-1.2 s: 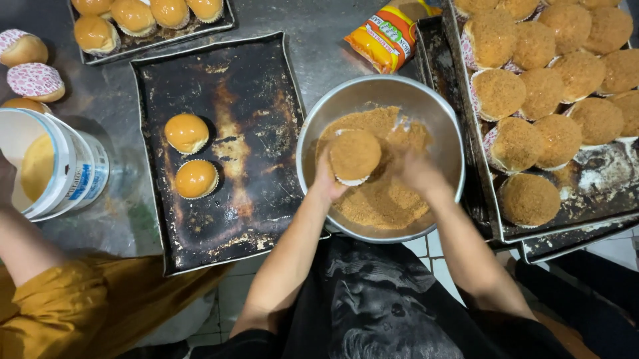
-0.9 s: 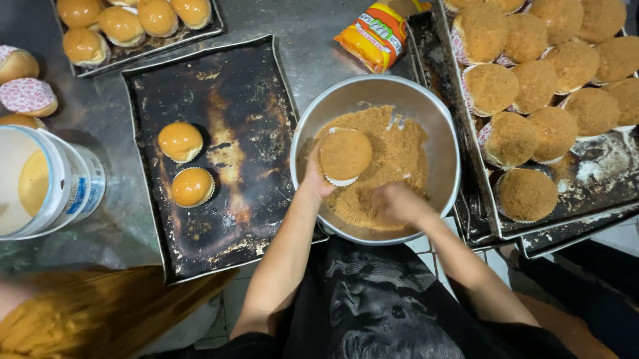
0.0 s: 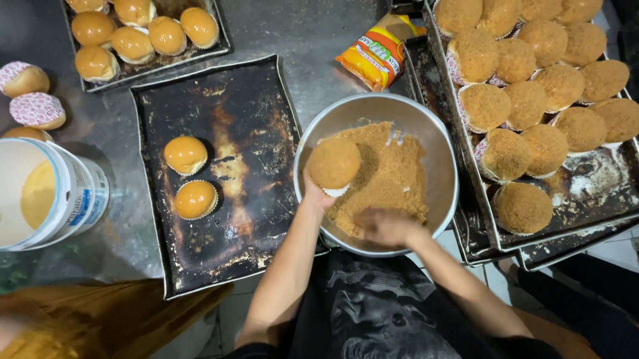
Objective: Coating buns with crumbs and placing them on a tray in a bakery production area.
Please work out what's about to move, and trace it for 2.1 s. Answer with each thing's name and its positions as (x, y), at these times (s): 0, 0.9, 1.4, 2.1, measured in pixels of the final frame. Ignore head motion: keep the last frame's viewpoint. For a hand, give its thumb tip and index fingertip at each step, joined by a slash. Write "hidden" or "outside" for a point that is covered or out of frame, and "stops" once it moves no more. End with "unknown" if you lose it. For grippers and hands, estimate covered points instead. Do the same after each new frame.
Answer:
crumb-coated bun in paper cup: (333, 165) (353, 180) (337, 163) (398, 167)
left hand: (314, 151)/(332, 150) (350, 156)/(354, 156) (311, 153)/(329, 153) (343, 167)/(353, 151)
right hand: (364, 231)/(366, 225) (394, 158)/(391, 140) (361, 205)/(375, 158) (378, 195)/(429, 140)

